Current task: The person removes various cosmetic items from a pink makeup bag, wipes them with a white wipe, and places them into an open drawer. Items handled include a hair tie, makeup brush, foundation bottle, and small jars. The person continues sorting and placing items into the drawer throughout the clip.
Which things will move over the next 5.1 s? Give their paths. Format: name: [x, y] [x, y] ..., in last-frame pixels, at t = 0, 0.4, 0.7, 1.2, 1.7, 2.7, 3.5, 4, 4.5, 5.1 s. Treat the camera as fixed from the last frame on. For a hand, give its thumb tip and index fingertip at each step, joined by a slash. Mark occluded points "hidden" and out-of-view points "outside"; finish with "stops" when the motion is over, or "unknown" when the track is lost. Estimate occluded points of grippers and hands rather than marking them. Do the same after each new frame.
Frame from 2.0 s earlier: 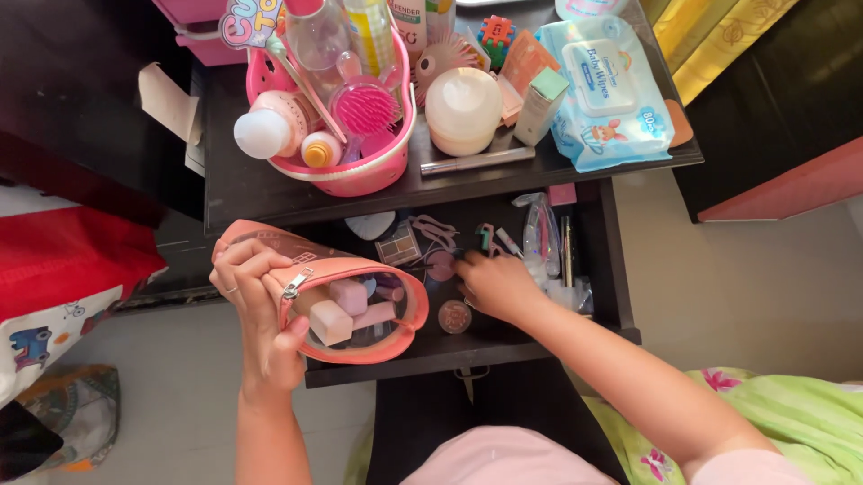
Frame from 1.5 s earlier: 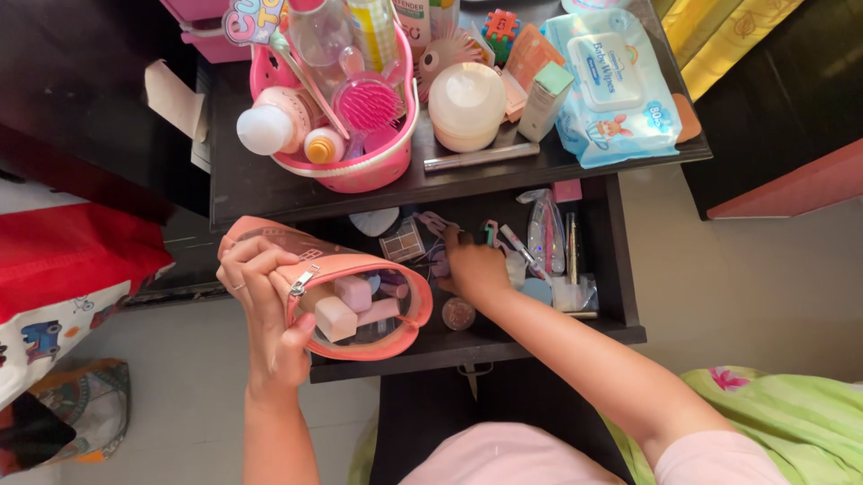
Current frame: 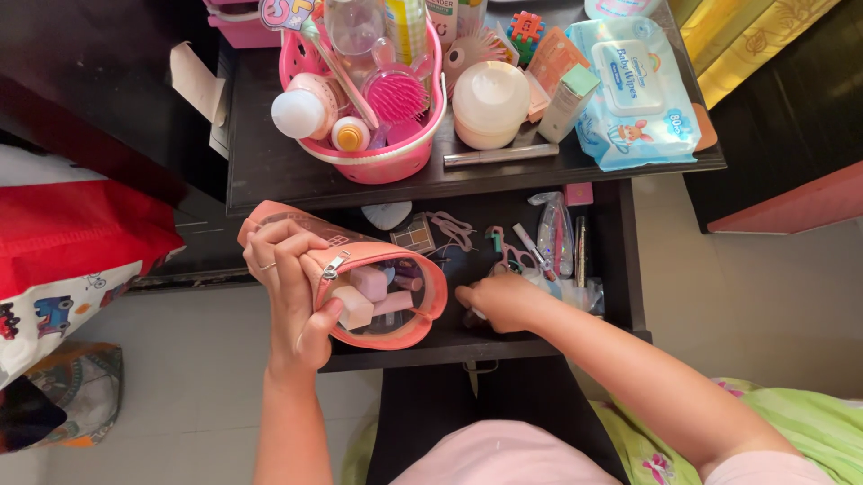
pink see-through makeup bag: [351, 276] [350, 274] [349, 275] [351, 273] [346, 278] [344, 274] [346, 276] [280, 280] [256, 293] [275, 294]
white wipe: hidden [511, 287] [494, 279] [504, 273] [511, 275] [462, 230] [525, 325] [464, 230] [443, 217] hidden
round pink blush compact: hidden [472, 288] [394, 325] [399, 320] hidden hidden hidden hidden hidden hidden
small round clear-lidded makeup jar: [472, 314] [464, 296] [388, 322] [397, 318] [403, 305] [396, 301] [397, 297] [339, 317] [313, 326] [333, 328]
white compact case: [387, 213] [387, 213] [387, 213] [387, 213] [387, 213] [377, 219] [476, 244] [377, 230] [358, 236] [365, 236]
round black compact: hidden hidden hidden hidden hidden hidden [471, 261] [399, 246] hidden hidden
left hand: [340, 307]/[323, 248] [342, 300]/[325, 246] [354, 309]/[331, 251] [352, 306]/[331, 250] [310, 308]/[304, 268] [316, 303]/[303, 259] [298, 275]/[292, 251] [174, 278]/[185, 244] [145, 294]/[157, 268] [175, 294]/[186, 268]
right hand: [492, 312]/[474, 304] [482, 315]/[463, 285] [397, 330]/[394, 320] [429, 326]/[413, 319] [450, 339]/[445, 320] [381, 232]/[395, 212] [487, 277]/[481, 230] [389, 262]/[377, 217] [380, 250]/[360, 226] [384, 257]/[372, 234]

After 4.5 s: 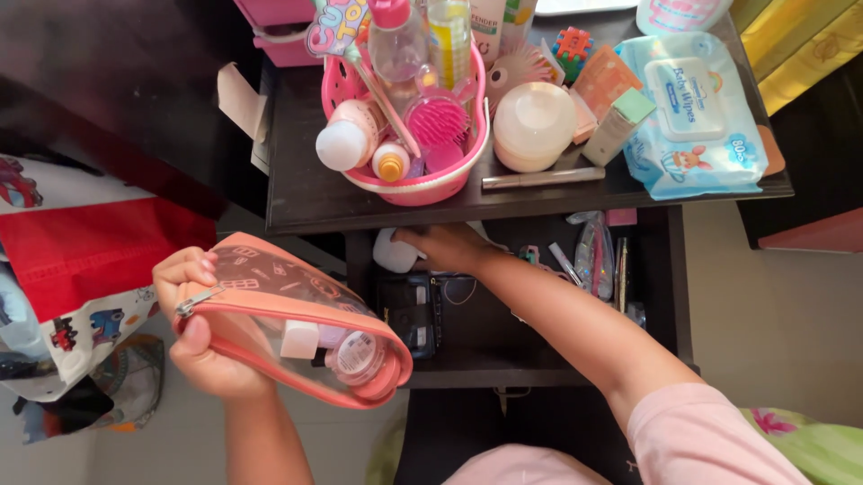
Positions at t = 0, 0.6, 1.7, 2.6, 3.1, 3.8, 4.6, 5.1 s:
pink see-through makeup bag: [302, 318] [320, 320] [326, 319] [326, 322] [327, 325] [333, 322] [332, 338] [384, 350]
white wipe: [480, 232] hidden [484, 235] [492, 232] [536, 225] [526, 226] [560, 254] [569, 248]
small round clear-lidded makeup jar: [357, 356] [377, 358] [379, 355] [381, 357] [380, 362] [387, 357] [388, 374] [434, 390]
white compact case: [394, 249] [401, 250] hidden [398, 229] stops
square eyeshadow palette: [452, 263] [452, 263] [452, 263] [453, 247] [453, 241] [439, 250] stops
left hand: [199, 321]/[210, 291] [227, 322]/[237, 292] [235, 320]/[246, 289] [236, 320]/[245, 286] [236, 323]/[245, 290] [244, 321]/[250, 289] [236, 331]/[253, 301] [301, 340]/[306, 305]
right hand: [415, 263]/[397, 239] [419, 271]/[408, 247] [409, 235]/[419, 190] [420, 263]/[416, 232] [466, 264]/[452, 230] [446, 255]/[445, 231] [504, 275]/[506, 271] [511, 263]/[499, 254]

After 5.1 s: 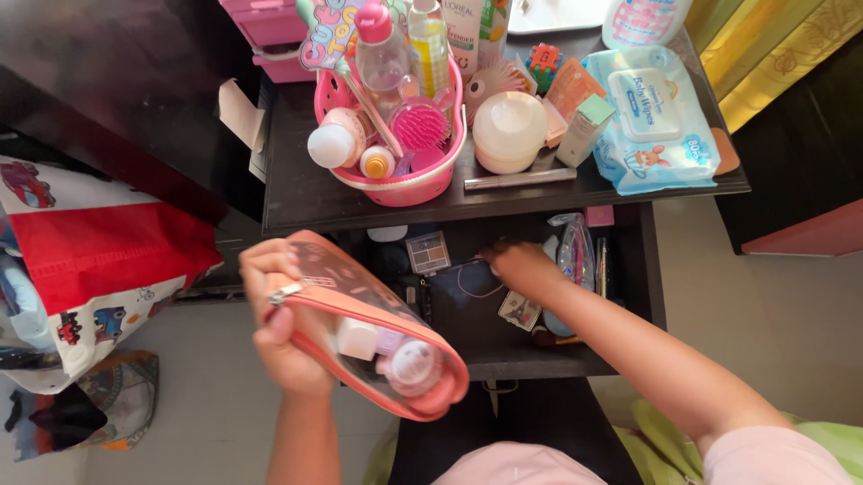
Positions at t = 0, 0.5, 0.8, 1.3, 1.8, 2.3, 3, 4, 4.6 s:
pink see-through makeup bag: [367, 327] [476, 321] [499, 315] [484, 300] [488, 322] [487, 320] [485, 312] [490, 328] [488, 328]
white wipe: [550, 249] [651, 274] [726, 283] [575, 300] [615, 295] [605, 310] [570, 327] [570, 224] [574, 371]
small round clear-lidded makeup jar: [413, 364] [515, 352] [545, 342] hidden hidden hidden hidden [530, 342] [497, 350]
pink ribbon hair tie: [485, 257] [596, 347] [593, 396] [540, 379] [510, 340] [494, 328] hidden hidden hidden
thin makeup brush: [465, 263] [514, 247] [535, 322] hidden hidden hidden hidden hidden hidden
pink and teal eyelash curler: [530, 271] [530, 271] [530, 271] [530, 271] [530, 271] [530, 271] [530, 271] [539, 279] [537, 346]
left hand: [289, 315]/[296, 288] [417, 279]/[424, 269] [459, 297]/[457, 297] [473, 294]/[463, 297] [458, 302]/[453, 291] [465, 309]/[460, 288] [462, 304]/[459, 287] [464, 313]/[458, 285] [464, 312]/[456, 285]
right hand: [496, 264]/[484, 256] [623, 276]/[594, 258] [635, 347]/[627, 357] [489, 332]/[496, 324] [523, 338]/[521, 325] [510, 333]/[516, 324] [496, 359]/[475, 345] [530, 253]/[543, 250] [540, 332]/[534, 317]

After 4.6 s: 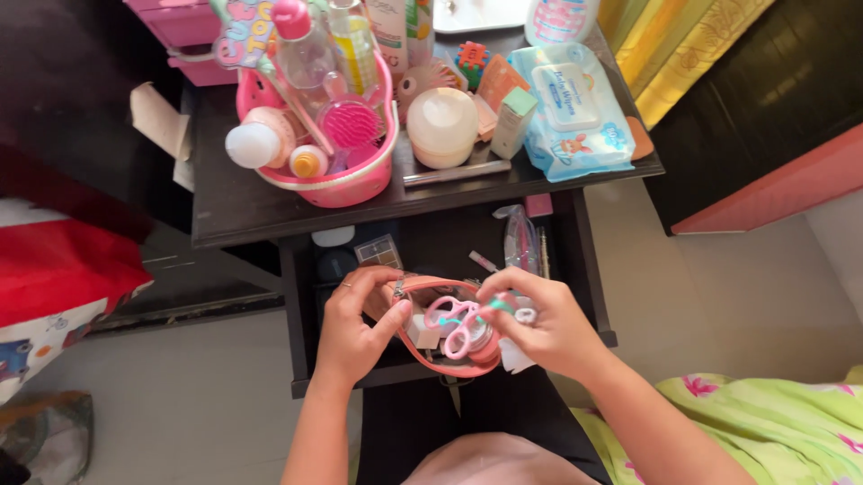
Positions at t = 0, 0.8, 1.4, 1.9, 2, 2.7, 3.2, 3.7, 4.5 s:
pink see-through makeup bag: [434, 317] [351, 320] [292, 344] [294, 340] [295, 337] [298, 344] [306, 340] [354, 318] [392, 295]
white wipe: [516, 348] [459, 265] [411, 289] [549, 257] [548, 259] [459, 297] [529, 267] [599, 269] [459, 314]
small round clear-lidded makeup jar: [442, 336] [387, 352] [340, 374] [341, 375] [341, 369] [342, 381] [349, 379] [397, 350] hidden
pink and teal eyelash curler: [468, 321] [441, 282] [403, 313] [408, 302] stops
white and pink cosmetic pen: [484, 261] [484, 261] [484, 261] [474, 257] [474, 258] [389, 287] stops
gold and black makeup pencil: [545, 253] [545, 253] [545, 253] [545, 253] [545, 253] [545, 253] [545, 253] [546, 279] [452, 262]
left hand: [409, 303]/[400, 278] [278, 290]/[286, 289] [179, 319]/[194, 327] [194, 316]/[209, 323] [197, 315]/[211, 322] [199, 318]/[216, 327] [211, 311]/[225, 320] [259, 284]/[274, 295] [343, 262]/[345, 276]
right hand: [483, 315]/[476, 300] [447, 277]/[436, 255] [402, 302]/[397, 287] [488, 263]/[488, 258] [485, 263]/[490, 266] [378, 302]/[401, 294] [440, 276]/[464, 272] [544, 240]/[543, 228] [413, 299]/[428, 285]

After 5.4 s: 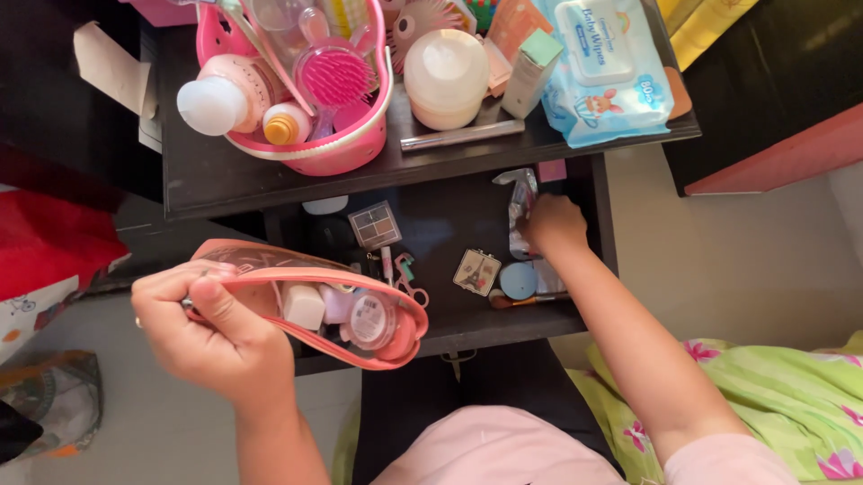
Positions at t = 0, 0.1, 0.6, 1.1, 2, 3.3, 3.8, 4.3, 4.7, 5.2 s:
pink see-through makeup bag: [313, 303] [307, 302] [272, 308] [267, 320] [268, 321] [332, 302] [309, 318] [299, 331] [300, 328] [315, 325]
white wipe: [566, 268] [574, 265] [604, 252] [426, 273] [582, 245] [410, 301] [493, 297] [469, 297] [503, 280] [492, 288]
small round clear-lidded makeup jar: [369, 319] [362, 322] [329, 324] [327, 336] [326, 337] [391, 339] [362, 339] [352, 353] [354, 352] [368, 351]
clear plastic packet with pink tools: [520, 212] [518, 212] [507, 208] [392, 285] [387, 293] [387, 293] [387, 293] [402, 284] [445, 254] [432, 274]
thin lavender applicator stick: hidden hidden hidden [528, 223] [527, 243] [349, 304] hidden hidden hidden hidden
left hand: [192, 283]/[216, 286] [178, 284]/[205, 287] [126, 300]/[155, 304] [123, 314]/[157, 312] [122, 314]/[156, 312] [265, 282]/[276, 287] [197, 304]/[219, 300] [182, 324]/[208, 318] [190, 324]/[212, 318] [211, 319]/[228, 317]
right hand: [520, 221]/[537, 219] [517, 223]/[538, 221] [527, 229]/[533, 204] [422, 288]/[422, 273] [518, 221]/[531, 205] [378, 313]/[375, 316] [435, 271]/[450, 269] [420, 277]/[420, 278] [464, 253]/[458, 250] [443, 270]/[460, 265]

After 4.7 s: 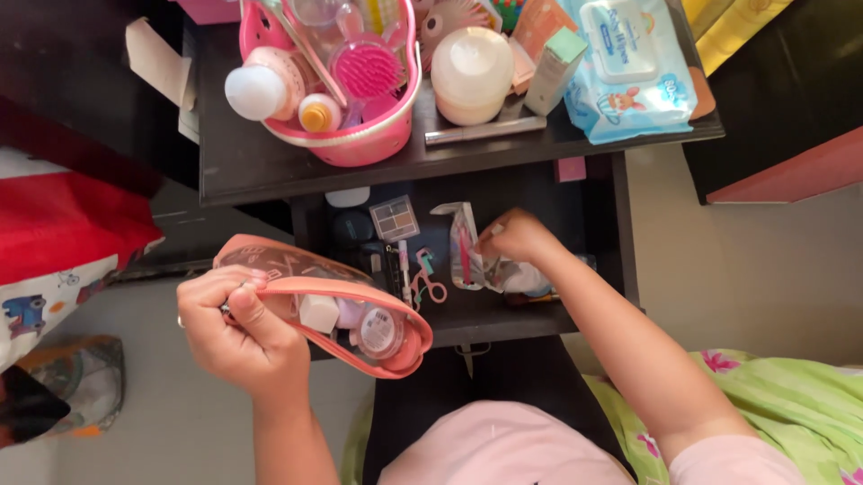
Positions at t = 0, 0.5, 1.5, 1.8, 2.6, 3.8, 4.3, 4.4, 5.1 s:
pink see-through makeup bag: [329, 304] [343, 303] [339, 299] [338, 296] [367, 290] [388, 275] [329, 279] [311, 288] [372, 275]
white wipe: [520, 278] [509, 285] [523, 236] [519, 241] [562, 270] [527, 252] [609, 214] [597, 230] [567, 250]
small round clear-lidded makeup jar: [379, 330] [392, 330] [387, 329] [388, 326] [412, 321] hidden [387, 303] [369, 316] [418, 306]
clear plastic packet with pink tools: [465, 247] [450, 269] [456, 267] [452, 264] [472, 249] stops
Eiffel Tower compact mirror: hidden hidden hidden hidden [488, 276] [423, 289] hidden hidden hidden
left hand: [231, 292]/[248, 291] [250, 290]/[263, 291] [248, 283]/[262, 290] [249, 281]/[263, 289] [285, 274]/[296, 276] [348, 248]/[346, 260] [222, 256]/[236, 259] [213, 267]/[218, 276] [301, 246]/[307, 254]
right hand: [482, 249]/[476, 246] [461, 266]/[478, 261] [450, 266]/[439, 226] [447, 267]/[441, 222] [494, 286]/[496, 252] [414, 274]/[418, 267] [533, 251]/[526, 261] [534, 273]/[531, 276] [521, 293]/[512, 280]

